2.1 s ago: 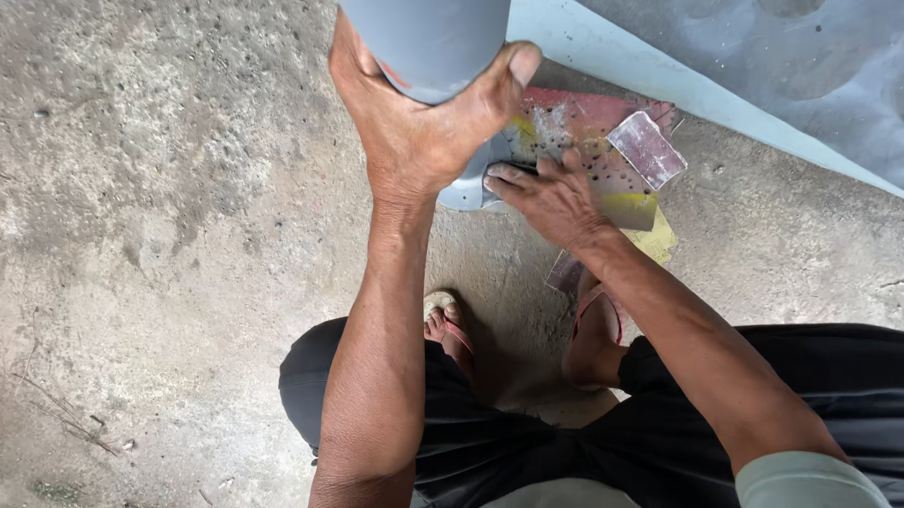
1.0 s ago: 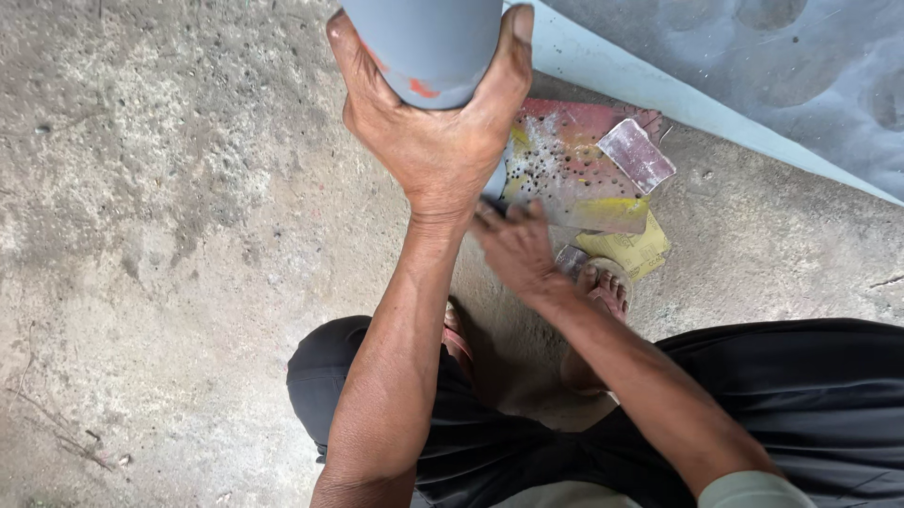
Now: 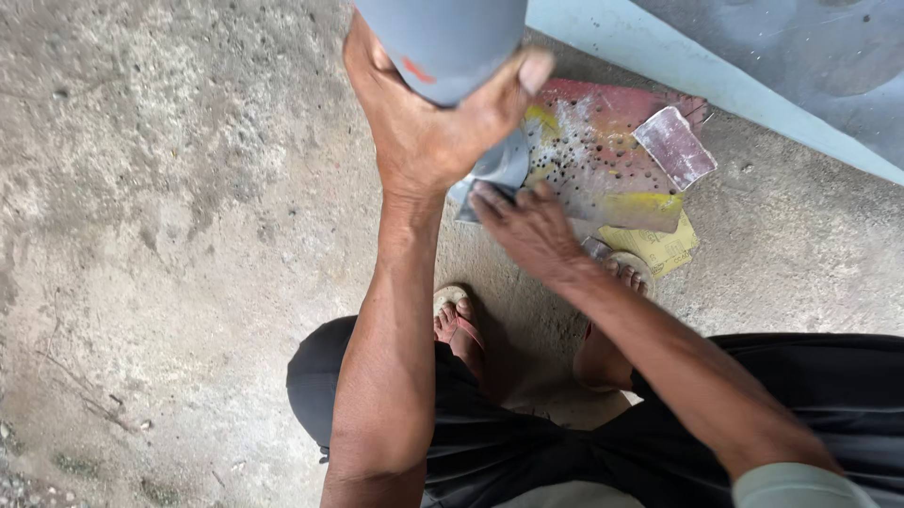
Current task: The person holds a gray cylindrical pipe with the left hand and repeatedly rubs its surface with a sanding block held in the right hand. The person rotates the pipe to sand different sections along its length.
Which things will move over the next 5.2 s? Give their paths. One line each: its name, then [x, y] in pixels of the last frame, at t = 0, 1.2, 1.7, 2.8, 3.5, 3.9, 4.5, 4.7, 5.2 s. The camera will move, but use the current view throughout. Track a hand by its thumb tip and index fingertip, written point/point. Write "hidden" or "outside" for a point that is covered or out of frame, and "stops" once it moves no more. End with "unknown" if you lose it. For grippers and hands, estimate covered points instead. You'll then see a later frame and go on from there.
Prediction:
gray pipe with round flange: [445, 49] [435, 44] [450, 34] [471, 28] [455, 49] [454, 38] [418, 36] [398, 29] [345, 50]
dark gray sanding block: [483, 199] [465, 197] [466, 186] [526, 157] [531, 180] [495, 224] [566, 191] [594, 195] [600, 176]
left hand: [542, 75]/[462, 13] [539, 70]/[467, 31] [549, 84]/[483, 32] [554, 82]/outside [559, 72]/[474, 45] [564, 66]/[497, 54] [546, 32]/outside [505, 111]/outside [374, 113]/outside
right hand: [501, 211]/[475, 190] [479, 211]/[463, 193] [484, 205]/[462, 190] [545, 183]/[519, 165] [532, 204]/[515, 183] [509, 246]/[480, 234] [556, 213]/[557, 191] [585, 208]/[583, 186] [581, 193]/[591, 179]

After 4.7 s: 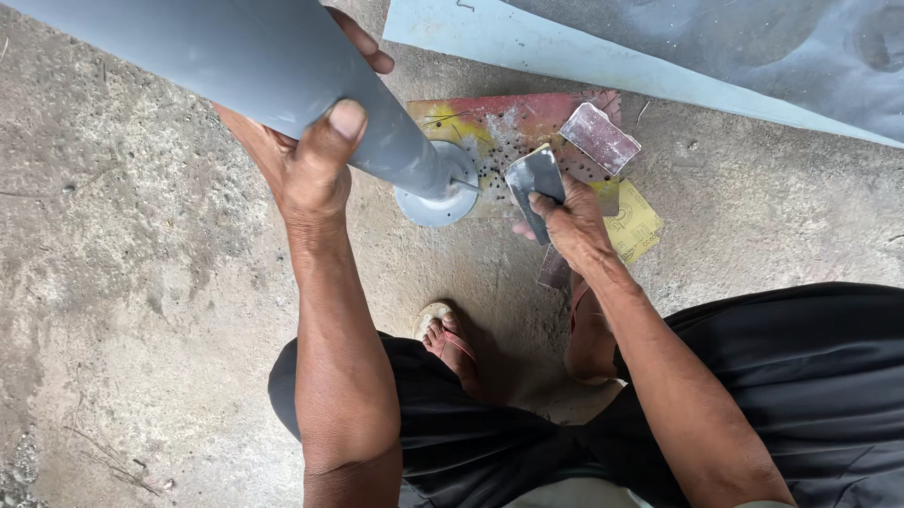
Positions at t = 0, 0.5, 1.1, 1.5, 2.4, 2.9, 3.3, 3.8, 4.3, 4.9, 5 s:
gray pipe with round flange: [268, 68] [231, 90] [239, 82] [259, 90] [265, 62] [246, 75] [316, 84] [309, 75] [258, 74] [281, 88] [266, 89]
dark gray sanding block: [535, 186] [535, 168] [503, 175] [475, 154] [478, 171] [474, 172] [482, 176] [480, 172] [474, 183] [454, 165] [466, 179]
left hand: [358, 113]/[308, 34] [255, 131]/[219, 41] [182, 117]/[152, 28] [361, 106]/[333, 58] [358, 136]/outside [395, 118]/[334, 30] [444, 109]/[391, 83] [442, 116]/[363, 62] [373, 147]/[330, 60] [291, 154]/[263, 4] [281, 161]/[253, 7]
right hand: [529, 200]/[525, 180] [519, 186]/[529, 172] [498, 175]/[506, 171] [489, 159]/[493, 159] [472, 161]/[476, 156] [486, 180]/[494, 172] [488, 188]/[495, 167] [492, 179]/[496, 167] [472, 176]/[483, 167] [457, 166]/[466, 166] [462, 168]/[468, 168]

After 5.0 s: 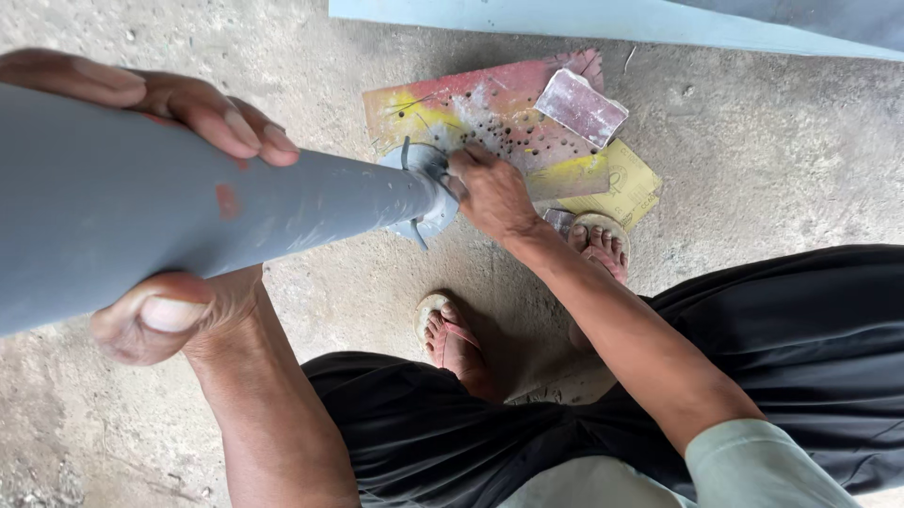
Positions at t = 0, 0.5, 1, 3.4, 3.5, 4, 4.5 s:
gray pipe with round flange: [177, 198] [164, 193] [94, 140] [363, 147] [359, 134] [343, 147] [296, 151]
dark gray sanding block: [449, 175] [443, 169] [448, 171] [431, 201] [436, 227] [421, 170] [421, 195]
left hand: [213, 280]/[138, 98] [240, 269]/[165, 91] [319, 231]/[265, 102] [307, 135]/[276, 133] [305, 136]/[273, 135] [260, 152]/[224, 155] [217, 180]/[177, 190]
right hand: [443, 164]/[449, 163] [444, 164]/[450, 163] [466, 199]/[453, 167] [465, 211]/[423, 220] [465, 209]/[422, 220] [455, 179]/[409, 190] [450, 183]/[406, 200]

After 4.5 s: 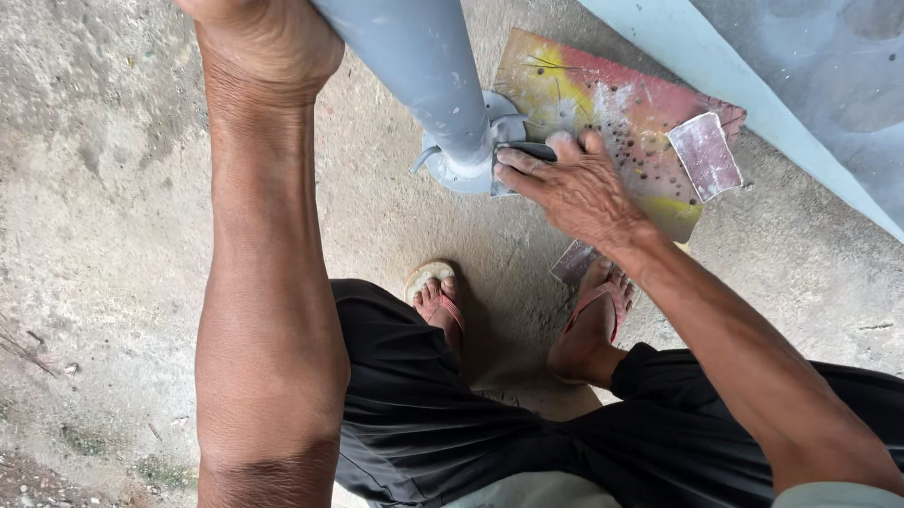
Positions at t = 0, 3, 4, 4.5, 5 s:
gray pipe with round flange: [410, 49] [503, 7] [481, 147] hidden hidden
dark gray sanding block: [520, 161] [549, 169] [581, 155] [556, 155] [558, 140]
left hand: [310, 31]/[260, 16] [618, 25]/outside outside unknown
right hand: [554, 164]/[503, 159] [564, 183]/[528, 168] [564, 198]/[547, 187] [533, 173]/[524, 162] [535, 163]/[524, 150]

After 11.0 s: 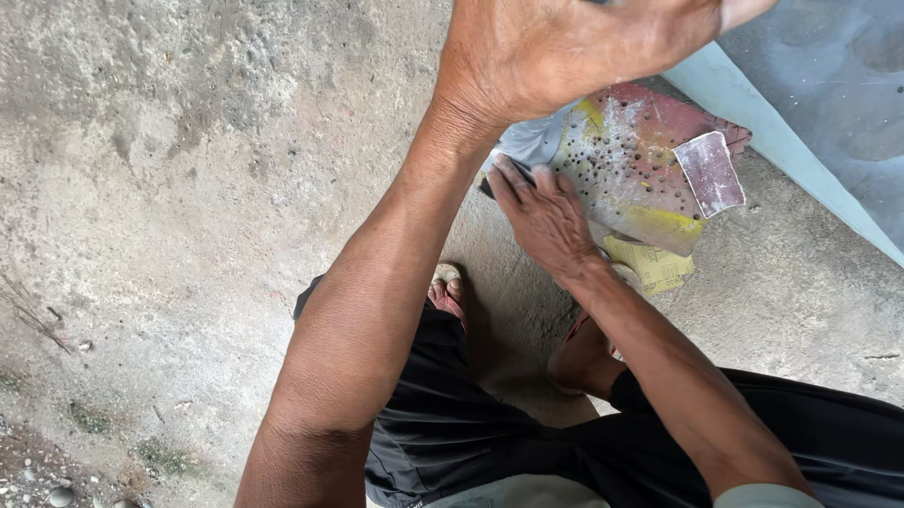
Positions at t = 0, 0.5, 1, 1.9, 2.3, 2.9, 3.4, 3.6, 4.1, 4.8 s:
gray pipe with round flange: hidden [600, 2] [604, 3] [546, 79] [557, 64] [560, 82] outside [561, 80] [561, 57] [556, 73]
dark gray sanding block: [506, 175] [496, 162] [498, 158] [532, 174] [491, 155] [488, 150] [495, 158] [504, 170] [486, 154] [482, 149]
right hand: [509, 199]/[490, 164] [493, 186]/[491, 175] [505, 190]/[478, 157] [554, 205]/[515, 175] [511, 185]/[478, 151] [489, 181]/[482, 150] [501, 183]/[485, 154] [519, 197]/[486, 165] [524, 177]/[486, 148] [486, 182]/[477, 145]

